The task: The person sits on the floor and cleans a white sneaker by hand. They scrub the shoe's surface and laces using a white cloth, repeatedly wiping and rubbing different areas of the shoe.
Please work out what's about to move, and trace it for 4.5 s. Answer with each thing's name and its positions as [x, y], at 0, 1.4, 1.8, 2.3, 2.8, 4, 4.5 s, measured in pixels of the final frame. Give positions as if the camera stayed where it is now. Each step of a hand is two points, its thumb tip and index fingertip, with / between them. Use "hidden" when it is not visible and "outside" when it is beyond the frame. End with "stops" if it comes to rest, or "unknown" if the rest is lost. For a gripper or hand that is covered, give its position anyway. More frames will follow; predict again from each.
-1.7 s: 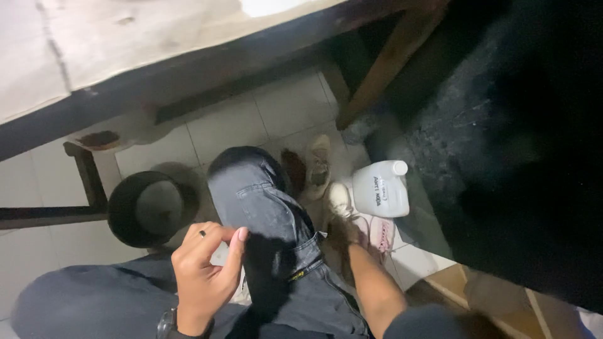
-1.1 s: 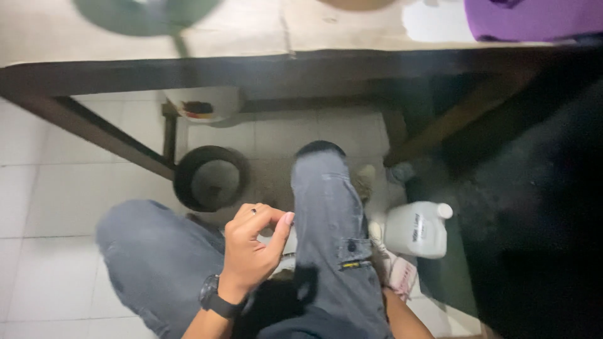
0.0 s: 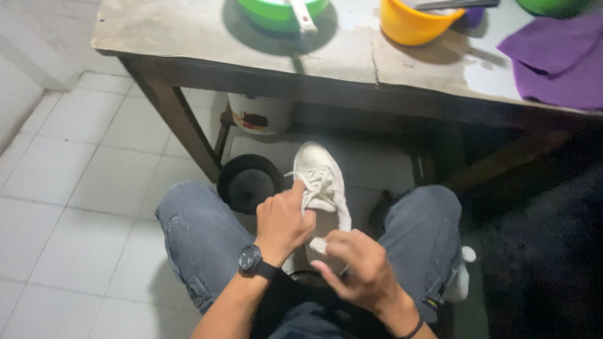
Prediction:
white sneaker with pink stripe: [320, 191] [299, 172] [293, 170] [300, 174] [302, 181] [304, 173] [301, 170]
left hand: [303, 213]/[296, 199] [283, 209]/[275, 191] [272, 187]/[292, 181] [287, 208]/[280, 193] [287, 201]/[292, 207] [290, 192]/[300, 193] [293, 182]/[313, 185]
right hand: [315, 262]/[326, 253] [303, 204]/[308, 199] [295, 221]/[304, 234] [293, 198]/[306, 192] [338, 187]/[333, 221] [300, 194]/[303, 197] [299, 193]/[301, 204]

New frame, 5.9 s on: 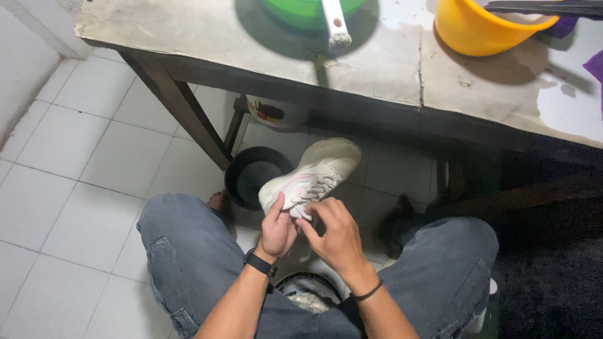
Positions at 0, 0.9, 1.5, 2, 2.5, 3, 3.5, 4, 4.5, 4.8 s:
white sneaker with pink stripe: [309, 181] [306, 183] [311, 181] [310, 182] [309, 185] [319, 189] [315, 188] [288, 179] [289, 179] [309, 193]
left hand: [285, 202]/[297, 188] [290, 212]/[289, 194] [286, 195]/[303, 179] [287, 216]/[295, 206] [289, 222]/[295, 207] [289, 230]/[299, 210] [313, 215]/[313, 192] [286, 208]/[284, 194] [289, 210]/[287, 195] [291, 216]/[293, 201]
right hand: [301, 220]/[307, 212] [323, 216]/[306, 249] [336, 203]/[344, 225] [311, 222]/[308, 222] [313, 212]/[320, 216] [323, 218]/[324, 221] [331, 220]/[326, 235] [382, 198]/[362, 193] [325, 224]/[333, 212] [306, 215]/[310, 213]

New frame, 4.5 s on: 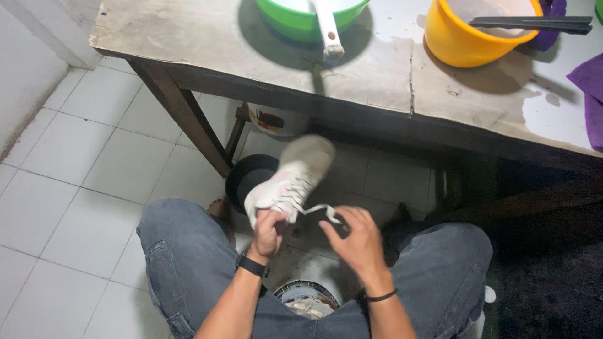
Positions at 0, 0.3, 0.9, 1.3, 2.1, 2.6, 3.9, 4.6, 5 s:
white sneaker with pink stripe: [289, 184] [308, 197] [303, 198] [302, 201] [300, 199] [303, 202] stops
left hand: [289, 214]/[287, 199] [291, 220]/[293, 205] [295, 212]/[303, 223] [292, 219]/[302, 224] [306, 214]/[314, 239] [306, 214]/[314, 239] [303, 209]/[311, 218] [303, 217]/[307, 233] [311, 225]/[304, 242]
right hand: [324, 227]/[331, 215] [305, 218]/[309, 216] [304, 227]/[312, 226] [305, 228]/[313, 242] [305, 220]/[302, 241] [309, 219]/[309, 238] [309, 224]/[317, 239] [313, 218]/[312, 231] [309, 225]/[314, 242]

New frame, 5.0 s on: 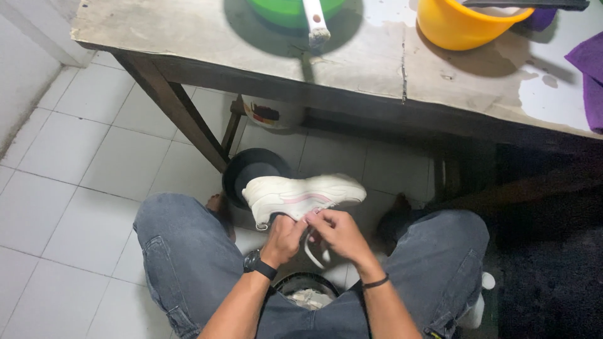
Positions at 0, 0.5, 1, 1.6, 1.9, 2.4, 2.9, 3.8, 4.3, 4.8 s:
white sneaker with pink stripe: [301, 196] [300, 195] [303, 191] [300, 191] [298, 194] [287, 186] [275, 184] [281, 181] [296, 190] [295, 190]
left hand: [308, 217]/[301, 235] [297, 214]/[296, 231] [290, 217]/[298, 221] [303, 213]/[307, 196] [304, 221]/[304, 231] [289, 204]/[297, 196] [268, 214]/[271, 196] [261, 189]/[265, 175] [304, 216]/[291, 188] [291, 206]/[286, 183]
right hand: [306, 218]/[311, 234] [316, 213]/[321, 234] [311, 211]/[312, 207] [312, 209]/[315, 206] [313, 214]/[315, 214] [313, 224]/[329, 239] [336, 200]/[315, 222] [350, 203]/[361, 208] [306, 221]/[306, 225] [315, 217]/[322, 219]

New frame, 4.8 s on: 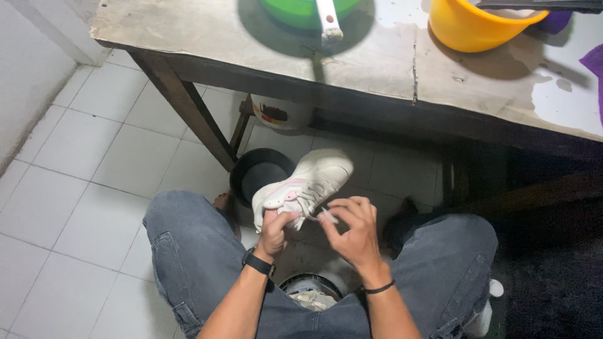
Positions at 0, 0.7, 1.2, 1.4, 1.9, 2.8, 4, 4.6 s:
white sneaker with pink stripe: [302, 189] [309, 198] [298, 188] [309, 195] [297, 186] [303, 194] [295, 187] [294, 178]
left hand: [298, 205]/[293, 183] [293, 194]/[305, 199] [288, 195]/[298, 195] [310, 209]/[316, 221] [301, 198]/[309, 196] [332, 197]/[328, 201] [280, 202]/[300, 193] [273, 190]/[285, 172]
right hand: [322, 217]/[329, 219] [314, 244]/[320, 236] [323, 258]/[334, 266] [320, 214]/[316, 234] [326, 245]/[336, 276] [329, 214]/[334, 210] [412, 190]/[400, 175] [353, 213]/[351, 194]

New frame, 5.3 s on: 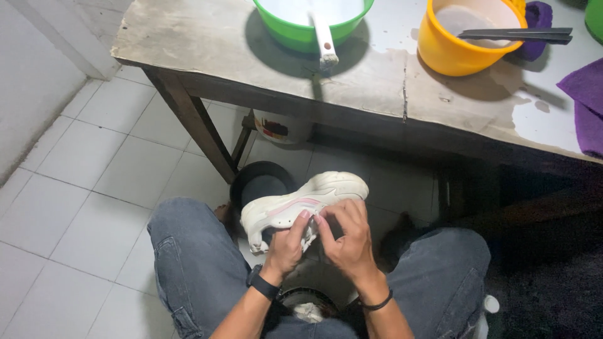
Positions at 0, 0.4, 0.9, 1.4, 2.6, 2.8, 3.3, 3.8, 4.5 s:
white sneaker with pink stripe: [303, 204] [300, 206] [294, 193] [292, 195] [280, 194] [296, 199] [298, 209] [301, 212] [299, 205]
left hand: [305, 214]/[315, 214] [308, 212]/[318, 208] [296, 198]/[308, 211] [303, 204]/[306, 224] [292, 199]/[297, 223] [300, 209]/[310, 211] [307, 237]/[317, 224] [293, 232]/[301, 215] [288, 213]/[291, 189]
right hand: [319, 216]/[321, 218] [318, 220]/[323, 221] [326, 256]/[338, 270] [339, 250]/[323, 259] [324, 237]/[320, 263] [319, 217]/[321, 216] [334, 229]/[339, 240] [328, 237]/[355, 249] [365, 246]/[365, 238]

